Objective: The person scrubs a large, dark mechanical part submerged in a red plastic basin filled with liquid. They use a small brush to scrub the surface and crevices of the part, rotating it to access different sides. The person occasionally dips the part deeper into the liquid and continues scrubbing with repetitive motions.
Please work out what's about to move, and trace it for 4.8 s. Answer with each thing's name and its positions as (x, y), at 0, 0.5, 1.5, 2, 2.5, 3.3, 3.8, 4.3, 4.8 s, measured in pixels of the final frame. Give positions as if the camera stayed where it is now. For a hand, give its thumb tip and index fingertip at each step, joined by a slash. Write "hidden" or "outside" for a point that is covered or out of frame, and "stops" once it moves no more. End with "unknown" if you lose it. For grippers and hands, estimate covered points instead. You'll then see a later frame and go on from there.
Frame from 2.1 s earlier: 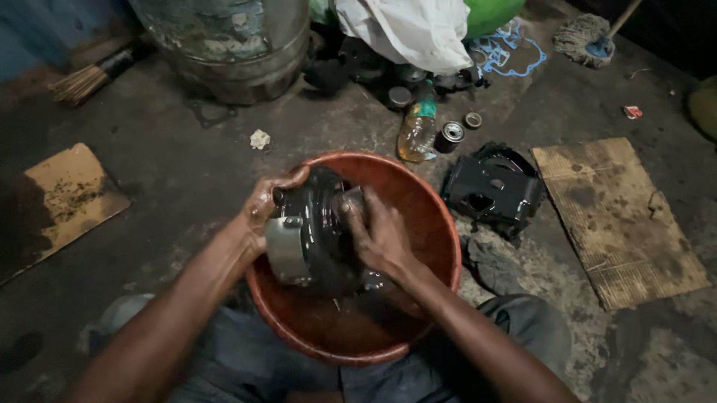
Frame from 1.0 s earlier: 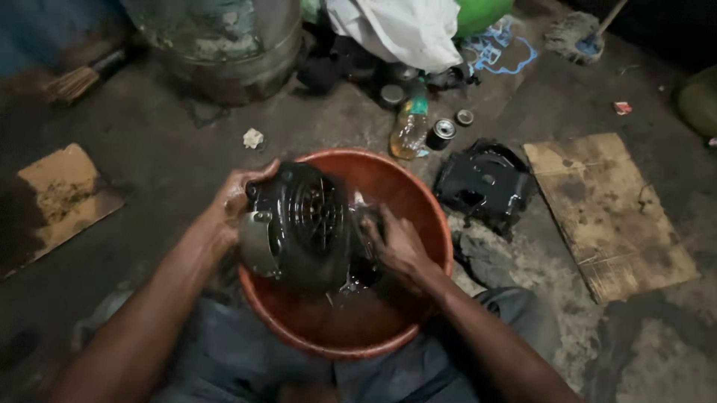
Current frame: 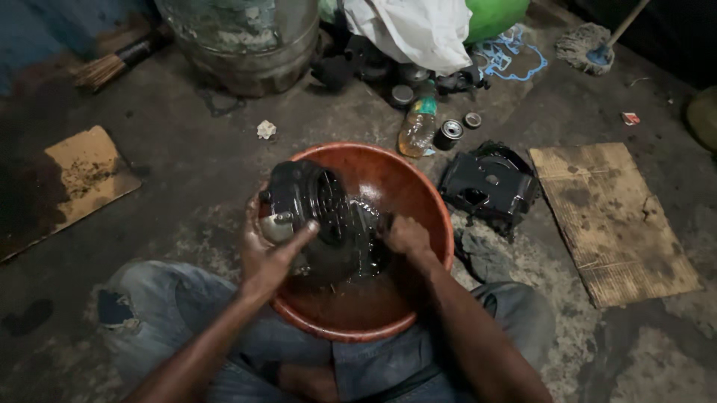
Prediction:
large black engine cover: (311, 222) (335, 214) (345, 222) (346, 214) (345, 219) (346, 217) (345, 213) (343, 212) (347, 203)
small scrubbing brush: (383, 225) (396, 199) (356, 155) (355, 147) (352, 157) (365, 126) (378, 127) (374, 145) (350, 170)
left hand: (314, 221)/(278, 186) (337, 144)/(339, 151) (339, 141)/(353, 147) (337, 132)/(354, 145) (364, 192)/(366, 174) (363, 190)/(353, 163) (366, 194)/(370, 171) (360, 168)/(367, 163) (323, 125)/(360, 149)
right hand: (381, 224)/(394, 223) (402, 210)/(408, 182) (352, 171)/(350, 155) (352, 161)/(358, 149) (348, 162)/(359, 154) (362, 133)/(386, 136) (375, 136)/(396, 146) (373, 145)/(382, 141) (355, 180)/(345, 167)

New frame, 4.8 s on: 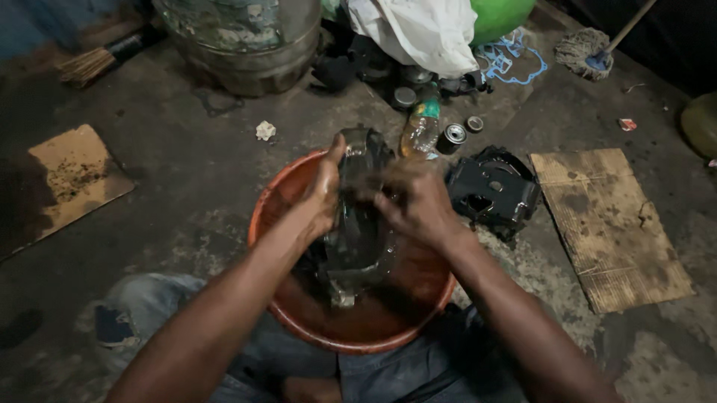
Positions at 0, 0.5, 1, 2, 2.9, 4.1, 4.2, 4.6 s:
large black engine cover: (358, 218) (359, 211) (362, 211) (373, 210) (364, 211) (323, 213) (322, 211) (315, 208)
small scrubbing brush: (367, 188) (373, 252) (370, 259) (348, 272) (340, 274) (390, 240) (390, 224) (339, 219)
left hand: (335, 138)/(372, 162) (345, 131)/(381, 162) (348, 133)/(385, 155) (359, 137)/(394, 162) (345, 137)/(380, 155) (318, 156)/(299, 159) (316, 154)/(292, 152) (312, 155)/(298, 152)
right hand: (372, 199)/(362, 184) (391, 265)/(370, 240) (394, 273)/(368, 241) (381, 279)/(352, 256) (365, 292)/(349, 258) (399, 243)/(404, 236) (391, 232)/(401, 211) (331, 232)/(331, 219)

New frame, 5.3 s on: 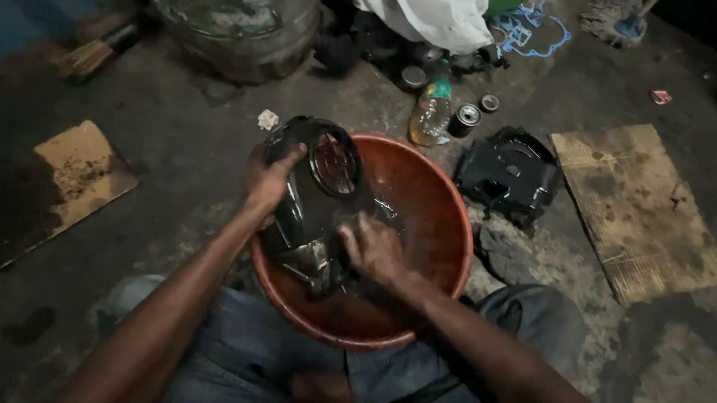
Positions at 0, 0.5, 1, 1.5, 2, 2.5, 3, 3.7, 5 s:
large black engine cover: (316, 204) (318, 203) (324, 207) (330, 212) (337, 205) (337, 248) (350, 257) (352, 271) (355, 265)
small scrubbing brush: (351, 231) (380, 216) (390, 218) (400, 220) (406, 210) (396, 229) (394, 199) (342, 222) (350, 215)
left hand: (300, 149)/(282, 145) (302, 142)/(264, 142) (315, 154)/(286, 144) (336, 176)/(287, 140) (322, 183)/(314, 172) (328, 154)/(336, 166) (346, 182)/(349, 188) (354, 190)/(361, 195) (345, 192)/(358, 193)
right hand: (351, 225)/(367, 209) (373, 221)/(379, 213) (392, 218)/(403, 215) (401, 225)/(411, 224) (405, 218)/(407, 223) (399, 237)/(408, 228) (393, 214)/(399, 194) (344, 237)/(341, 204) (344, 228)/(343, 197)

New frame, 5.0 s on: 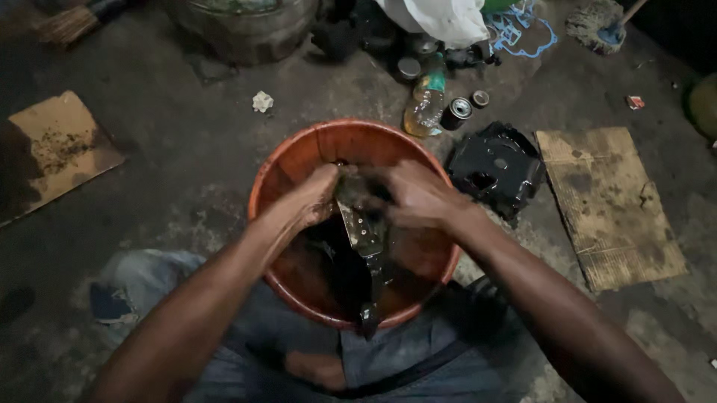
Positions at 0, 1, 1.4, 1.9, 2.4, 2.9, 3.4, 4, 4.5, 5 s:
small scrubbing brush: (364, 190) (377, 218) (384, 206) (382, 203) (388, 222) (401, 219) (399, 189) (390, 192) (369, 192) (369, 190)
right hand: (360, 202)/(357, 173) (401, 245)/(378, 220) (405, 210)/(369, 194) (398, 221)/(379, 198) (402, 234)/(385, 203) (396, 216)/(392, 208) (398, 189)/(398, 185) (389, 200)/(387, 171) (385, 209)/(371, 181) (387, 194)/(365, 167)

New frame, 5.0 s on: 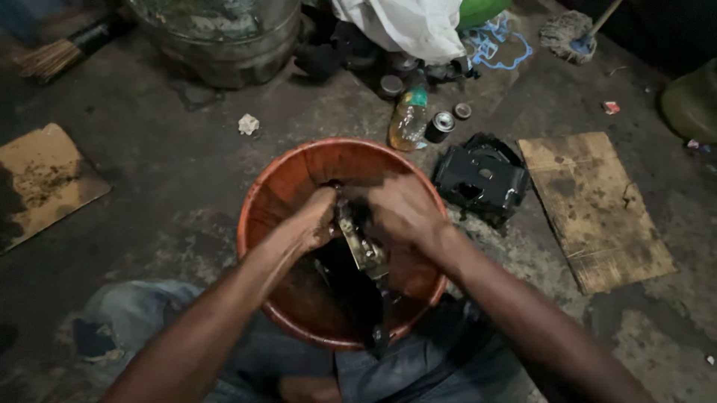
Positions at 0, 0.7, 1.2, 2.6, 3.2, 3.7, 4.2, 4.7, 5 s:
large black engine cover: (358, 260) (358, 257) (340, 259) (315, 244) (337, 241) (342, 244) (338, 244) (330, 244) (337, 243)
small scrubbing brush: (357, 208) (391, 206) (382, 229) (386, 222) (375, 194) (347, 193) (362, 199) (346, 210) (346, 182)
left hand: (347, 195)/(362, 197) (347, 197)/(361, 199) (314, 200)/(325, 207) (281, 166)/(300, 175) (302, 162)/(322, 172) (304, 172)/(322, 177) (300, 169)/(320, 176) (300, 168)/(318, 175) (311, 154)/(330, 171)
right hand: (375, 211)/(352, 186) (391, 210)/(390, 192) (388, 237)/(375, 225) (396, 226)/(402, 223) (374, 196)/(378, 179) (356, 206)/(351, 168) (367, 213)/(363, 182) (339, 220)/(333, 195) (342, 188)/(348, 171)

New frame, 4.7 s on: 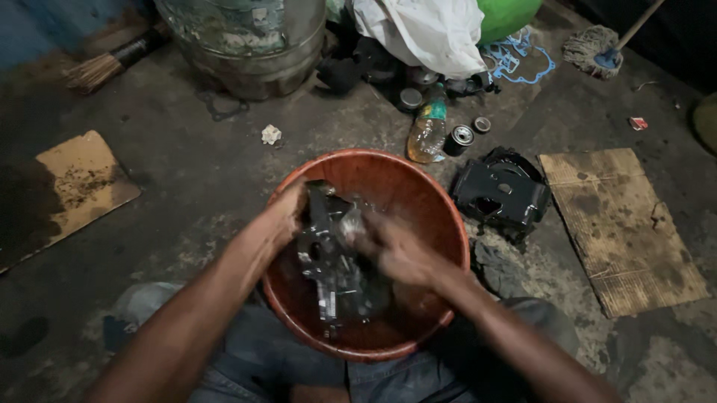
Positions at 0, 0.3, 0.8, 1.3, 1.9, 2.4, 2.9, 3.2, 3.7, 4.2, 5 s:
large black engine cover: (341, 257) (347, 257) (349, 240) (341, 243) (339, 242) (337, 239) (352, 228) (353, 230) (358, 224) (363, 225) (355, 257)
small scrubbing brush: (355, 226) (357, 198) (365, 212) (357, 205) (361, 201) (358, 214) (354, 258) (385, 228) (368, 259) (369, 259) (371, 235)
left hand: (314, 181)/(331, 189) (324, 169)/(342, 185) (336, 204)/(346, 211) (330, 216)/(334, 218) (326, 173)/(331, 184) (323, 179)/(324, 187) (339, 175)/(335, 175) (341, 173)/(340, 182) (338, 167)/(340, 172) (361, 190)/(374, 205) (352, 175)/(356, 183)
right hand: (348, 236)/(344, 210) (352, 204)/(360, 187) (365, 218)/(375, 186) (358, 210)/(364, 191) (353, 217)/(366, 193) (353, 222)/(368, 199) (349, 273)/(353, 246) (374, 234)/(383, 215) (375, 283)/(354, 255) (366, 280)/(363, 256) (371, 252)/(371, 219)

